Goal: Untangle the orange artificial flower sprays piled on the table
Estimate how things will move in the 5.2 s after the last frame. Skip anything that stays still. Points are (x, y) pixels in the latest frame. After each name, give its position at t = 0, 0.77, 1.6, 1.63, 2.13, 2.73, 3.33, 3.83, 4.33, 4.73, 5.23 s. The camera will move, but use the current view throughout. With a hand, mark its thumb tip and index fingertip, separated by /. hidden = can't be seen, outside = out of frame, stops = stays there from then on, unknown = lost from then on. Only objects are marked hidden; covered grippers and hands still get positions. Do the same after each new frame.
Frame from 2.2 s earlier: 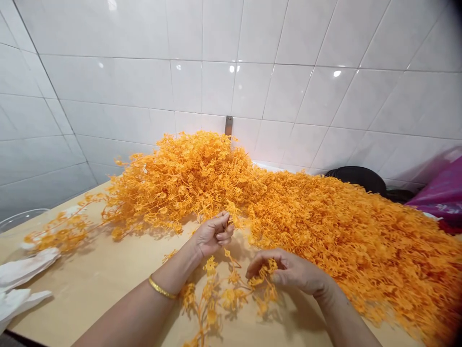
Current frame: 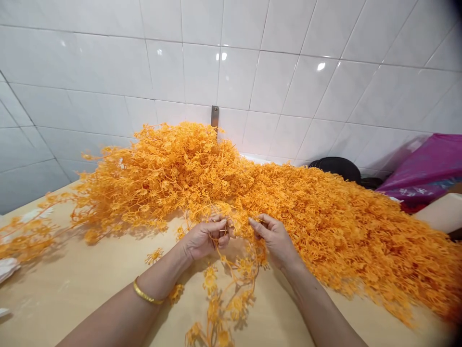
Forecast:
orange artificial flower spray: (230, 275) (226, 277) (227, 279) (227, 279) (229, 285) (226, 281) (225, 283) (227, 283) (223, 283) (225, 285) (222, 286)
left hand: (228, 223)/(229, 226) (228, 220)/(231, 223) (234, 241)/(230, 242) (235, 242)/(231, 243) (236, 236)/(235, 247) (235, 233)/(235, 243) (238, 239)/(236, 250) (238, 236)/(236, 247) (238, 238)/(235, 249) (236, 242)/(236, 253) (238, 243)/(236, 256)
right hand: (252, 217)/(256, 227) (261, 217)/(259, 216) (277, 211)/(277, 213) (272, 213)/(270, 213) (246, 223)/(248, 234) (274, 211)/(281, 200) (275, 209)/(271, 218) (260, 213)/(265, 228) (243, 222)/(246, 228) (263, 213)/(263, 217) (264, 213)/(266, 219)

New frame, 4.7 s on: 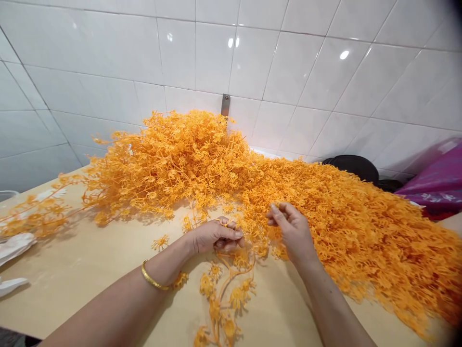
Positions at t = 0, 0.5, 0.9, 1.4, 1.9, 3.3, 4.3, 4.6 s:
orange artificial flower spray: (230, 277) (227, 278) (229, 277) (229, 278) (232, 281) (229, 213) (235, 199) (241, 203)
left hand: (243, 236)/(242, 247) (245, 236)/(242, 249) (249, 237)/(241, 250) (249, 239)/(241, 252) (244, 227)/(237, 242) (204, 141)/(225, 147) (223, 134)/(239, 139) (227, 141)/(247, 143)
right hand: (273, 208)/(273, 213) (273, 208)/(275, 215) (245, 225)/(247, 224) (249, 231)/(261, 238) (299, 205)/(299, 207) (265, 218)/(266, 226) (256, 171)/(257, 182) (250, 175)/(248, 164)

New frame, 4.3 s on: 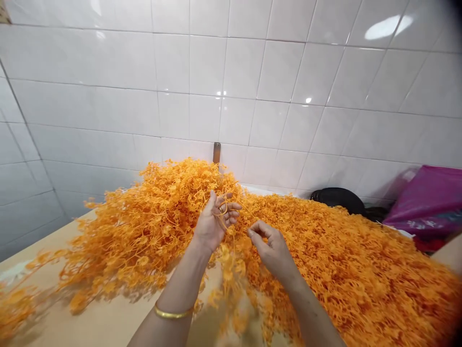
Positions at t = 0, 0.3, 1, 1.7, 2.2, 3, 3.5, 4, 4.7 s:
orange artificial flower spray: (235, 265) (241, 270) (252, 254) (228, 236) (225, 232) (237, 224) (239, 241) stops
left hand: (217, 194)/(232, 196) (221, 198)/(240, 200) (253, 221)/(254, 233) (225, 204)/(229, 206) (215, 202)/(219, 208) (217, 203)/(222, 217) (238, 216)/(238, 222) (243, 222)/(242, 220) (232, 206)/(235, 212)
right hand: (251, 229)/(254, 240) (247, 237)/(243, 221) (260, 234)/(258, 240) (270, 223)/(264, 212) (262, 233)/(261, 242) (277, 216)/(266, 215) (274, 218)/(274, 223) (282, 215)/(282, 218) (265, 224)/(269, 237)

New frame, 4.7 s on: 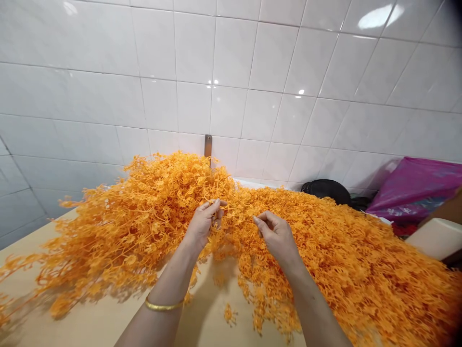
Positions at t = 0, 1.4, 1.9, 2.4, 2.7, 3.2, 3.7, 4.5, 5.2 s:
orange artificial flower spray: (227, 236) (233, 245) (229, 244) (234, 252) (236, 254) (242, 257) (244, 253) (237, 259) (253, 267)
left hand: (223, 200)/(226, 206) (247, 228)/(244, 221) (245, 222)/(241, 221) (254, 236)/(241, 239) (251, 237)/(245, 241) (258, 240)/(248, 246) (252, 240)/(237, 240) (257, 240)/(252, 238) (269, 251)/(262, 255)
right hand: (256, 217)/(259, 230) (254, 219)/(257, 227) (257, 228)/(259, 207) (248, 228)/(247, 217) (245, 230)/(238, 227) (265, 212)/(265, 222) (276, 211)/(272, 210) (252, 221)/(259, 229) (296, 208)/(298, 216)

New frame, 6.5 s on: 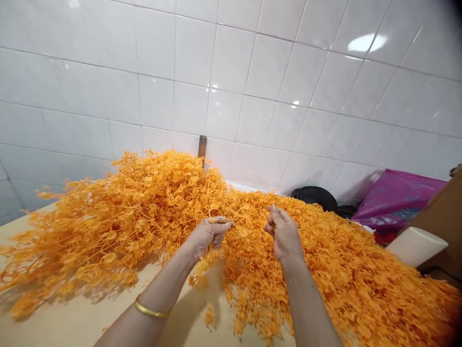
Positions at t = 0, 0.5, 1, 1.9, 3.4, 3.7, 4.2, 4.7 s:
orange artificial flower spray: (220, 246) (225, 263) (224, 255) (216, 249) (211, 249) (208, 249) (211, 256) (215, 266)
left hand: (232, 224)/(229, 228) (246, 245)/(243, 249) (237, 227)/(237, 232) (229, 218)/(229, 223) (215, 204)/(228, 210) (213, 202)/(228, 205) (227, 211)/(229, 210) (223, 211)/(231, 214)
right hand: (273, 207)/(271, 211) (286, 207)/(285, 217) (253, 209)/(250, 221) (258, 212)/(257, 212) (249, 215)/(249, 219) (231, 226)/(229, 229) (223, 228)/(218, 222) (223, 238)/(235, 252)

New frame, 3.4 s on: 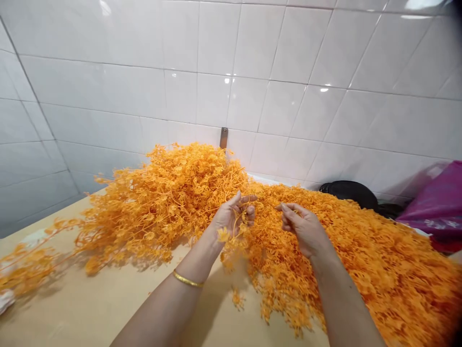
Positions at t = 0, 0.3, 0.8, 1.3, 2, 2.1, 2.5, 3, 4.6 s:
orange artificial flower spray: (238, 236) (236, 236) (239, 243) (244, 252) (242, 249) (242, 249) (236, 247) (249, 237) (256, 244)
left hand: (242, 193)/(255, 200) (240, 191)/(254, 195) (254, 201)/(257, 200) (249, 201)/(257, 204) (241, 196)/(250, 196) (240, 195)/(249, 196) (234, 191)/(245, 197) (228, 198)/(237, 201) (247, 193)/(258, 203)
right hand: (278, 206)/(276, 211) (260, 215)/(257, 219) (251, 217)/(245, 211) (252, 226)/(264, 241) (276, 224)/(276, 236) (270, 225)/(266, 231) (243, 226)/(250, 235) (256, 217)/(260, 225) (293, 203)/(297, 217)

